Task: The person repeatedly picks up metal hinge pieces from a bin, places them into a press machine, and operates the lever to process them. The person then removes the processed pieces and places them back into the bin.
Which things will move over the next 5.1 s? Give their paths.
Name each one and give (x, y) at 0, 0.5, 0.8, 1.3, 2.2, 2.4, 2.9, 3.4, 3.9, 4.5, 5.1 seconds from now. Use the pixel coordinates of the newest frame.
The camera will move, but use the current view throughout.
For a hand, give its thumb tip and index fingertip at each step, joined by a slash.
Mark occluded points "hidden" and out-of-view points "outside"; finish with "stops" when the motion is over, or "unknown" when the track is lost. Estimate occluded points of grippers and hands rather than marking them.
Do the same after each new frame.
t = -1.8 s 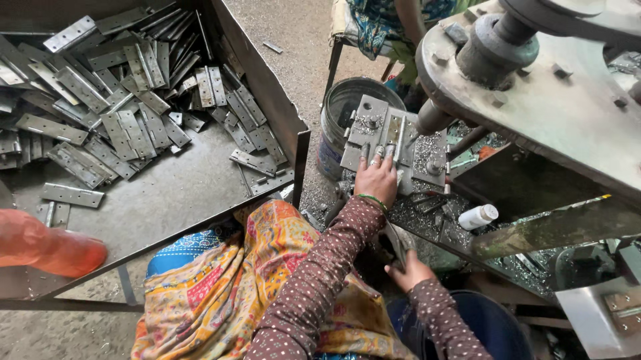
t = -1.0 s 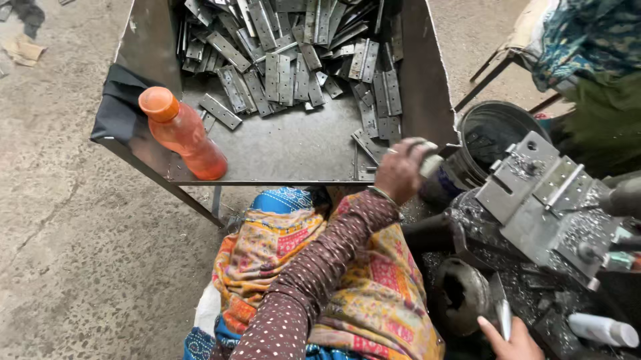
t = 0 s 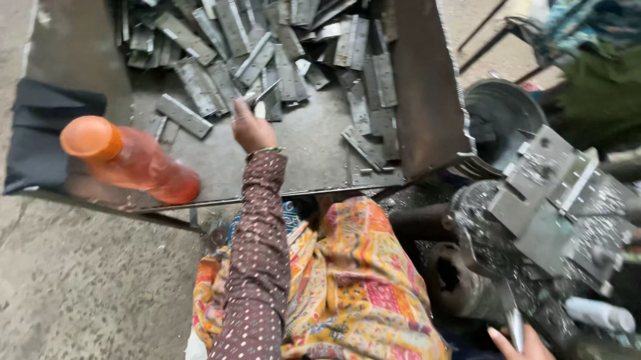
metal press lever handle: (514, 320) (517, 318) (511, 318) (471, 314) (492, 321) (484, 316) (497, 319) (495, 328) (521, 353) (524, 353) (475, 317)
steel hinge: (262, 97) (554, 268) (568, 252) (571, 248) (566, 230) (574, 216) (577, 203) (571, 208) (557, 264) (534, 245) (553, 233)
left hand: (251, 112)/(238, 99) (546, 313)/(549, 303) (547, 285)/(562, 259) (539, 281)/(548, 259) (535, 260)/(540, 246) (549, 255)/(552, 239) (549, 240)/(549, 230) (549, 249)/(547, 235) (571, 313)/(585, 304) (533, 274)/(537, 244) (538, 270)/(543, 247)
right hand: (478, 329)/(493, 329) (501, 331)/(525, 338) (493, 332)/(523, 328) (458, 329)/(480, 327) (472, 335)/(502, 331) (470, 333)/(497, 331) (476, 334)/(504, 332) (486, 339)/(506, 340) (541, 349)/(566, 348) (534, 350)/(555, 347) (456, 334)/(481, 331)

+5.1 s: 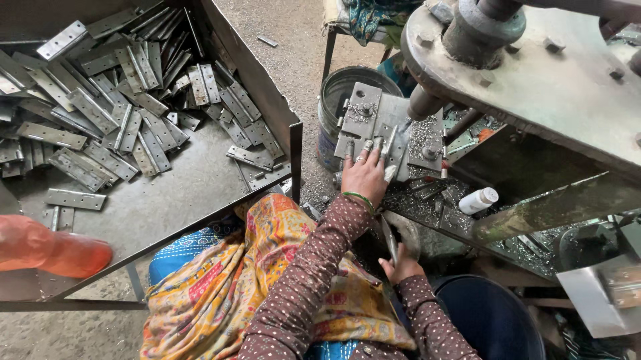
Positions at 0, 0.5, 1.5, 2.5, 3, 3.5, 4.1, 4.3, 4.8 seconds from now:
metal press lever handle: (390, 241) (389, 242) (393, 238) (408, 241) hidden hidden (402, 233) (399, 227) (387, 242)
steel hinge: (391, 148) (390, 136) (393, 129) (392, 111) stops
steel hinge: (150, 154) (150, 154) (150, 154) (150, 154) (147, 143) (179, 156) (383, 170) (384, 166) (388, 154)
left hand: (381, 175)/(379, 159) (378, 162)/(377, 148) (385, 163)/(386, 151) (345, 159)/(344, 143) (142, 158)/(129, 158) (178, 166)/(173, 165) (368, 182)/(353, 168) (379, 191)/(369, 170) (382, 179)/(378, 160)

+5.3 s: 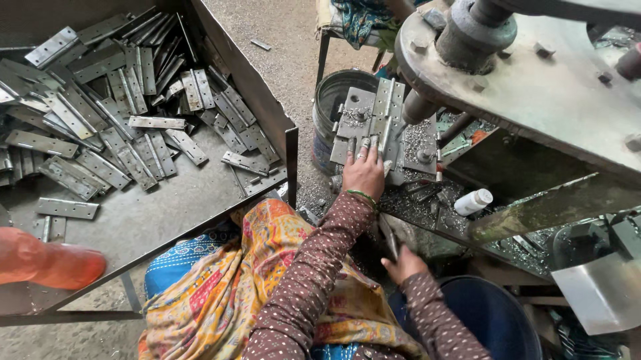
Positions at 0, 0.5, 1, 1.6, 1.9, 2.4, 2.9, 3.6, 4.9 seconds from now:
metal press lever handle: (390, 239) (401, 228) (401, 233) (399, 237) (407, 234) (405, 236) (399, 232) (394, 234) (391, 246)
steel hinge: (385, 140) (391, 129) (392, 127) (387, 124) (395, 182) (360, 155) (383, 151) (384, 140) (391, 121)
left hand: (378, 165)/(377, 154) (383, 161)/(382, 151) (384, 157)/(383, 149) (380, 157)/(381, 151) (378, 201)/(383, 182) (379, 170)/(380, 156) (380, 171)/(378, 153) (381, 162)/(377, 152) (384, 152)/(382, 144)
right hand: (386, 255)/(405, 244) (389, 249)/(412, 238) (389, 254)/(410, 241) (394, 248)/(411, 241) (408, 230)/(423, 216) (410, 229)/(424, 219) (403, 236)/(416, 227) (387, 251)/(405, 242) (385, 264)/(404, 253)

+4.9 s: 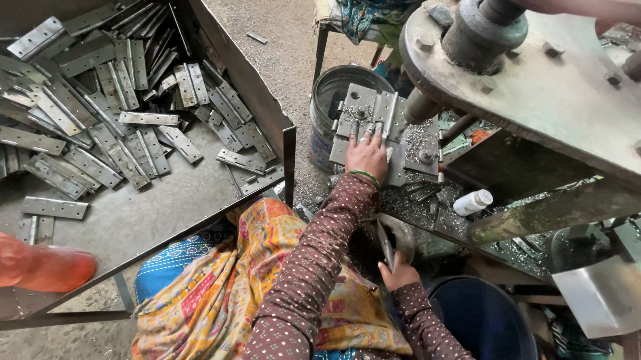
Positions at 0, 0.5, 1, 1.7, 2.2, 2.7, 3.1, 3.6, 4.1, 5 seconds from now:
metal press lever handle: (386, 245) hidden hidden (401, 227) (396, 230) (394, 226) (386, 235) (398, 223) (394, 229) (382, 241)
steel hinge: (129, 166) (129, 166) (132, 177) (176, 143) (372, 177) (383, 153) (385, 147) (388, 134) (386, 138) (388, 116)
left hand: (382, 150)/(379, 142) (213, 160)/(194, 149) (136, 165)/(121, 157) (164, 150)/(153, 151) (392, 213)/(393, 202) (382, 180)/(380, 158) (380, 177)/(377, 158) (382, 157)/(377, 149) (379, 166)/(377, 153) (379, 144)/(379, 131)

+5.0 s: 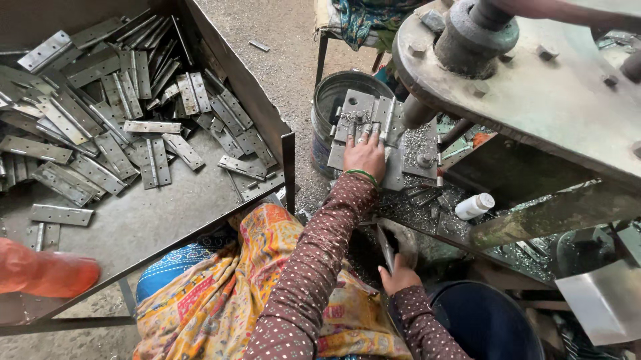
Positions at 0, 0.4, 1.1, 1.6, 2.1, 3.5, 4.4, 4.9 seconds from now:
metal press lever handle: (386, 248) (398, 233) (407, 245) (394, 235) (399, 237) (393, 244) stops
steel hinge: (389, 121) (385, 144) (365, 158) (384, 153) (389, 148) (387, 121) (392, 114) (392, 114)
steel hinge: (153, 163) (153, 163) (153, 163) (153, 163) (153, 163) (153, 163) (153, 163) (154, 147)
left hand: (378, 149)/(379, 137) (380, 187)/(381, 169) (379, 168)/(381, 146) (381, 172)/(379, 155) (381, 170)/(378, 157) (379, 154)/(379, 145) (372, 167)/(370, 157) (167, 158)/(131, 155)
right hand: (380, 266)/(399, 253) (401, 239)/(418, 227) (413, 236)/(432, 224) (397, 245)/(417, 231) (388, 256)/(407, 242) (387, 262)/(408, 253) (384, 260)/(402, 250) unknown

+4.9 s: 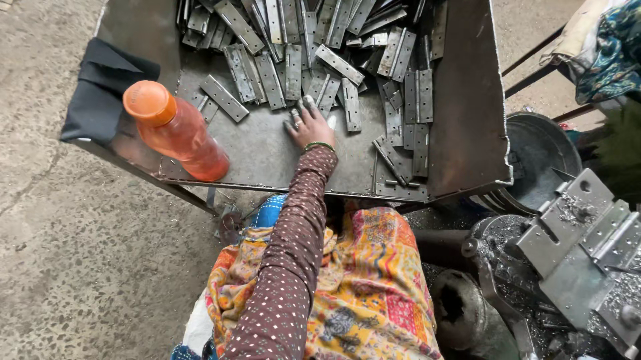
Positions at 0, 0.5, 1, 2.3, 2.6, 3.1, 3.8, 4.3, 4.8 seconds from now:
metal press lever handle: (491, 353) (502, 358) outside (485, 350) (483, 354) (482, 348) (483, 353) (481, 352) outside
steel hinge: (322, 92) (327, 113) (456, 187) (578, 276) (562, 283) (587, 264) (590, 259) (611, 244) (566, 317)
left hand: (336, 117)/(312, 95) (326, 130)/(310, 115) (453, 209)/(454, 184) (571, 309)/(573, 289) (565, 313)/(566, 293) (570, 302)/(573, 284) (573, 303)/(576, 288) (588, 280)/(587, 267) (558, 353)/(574, 339)

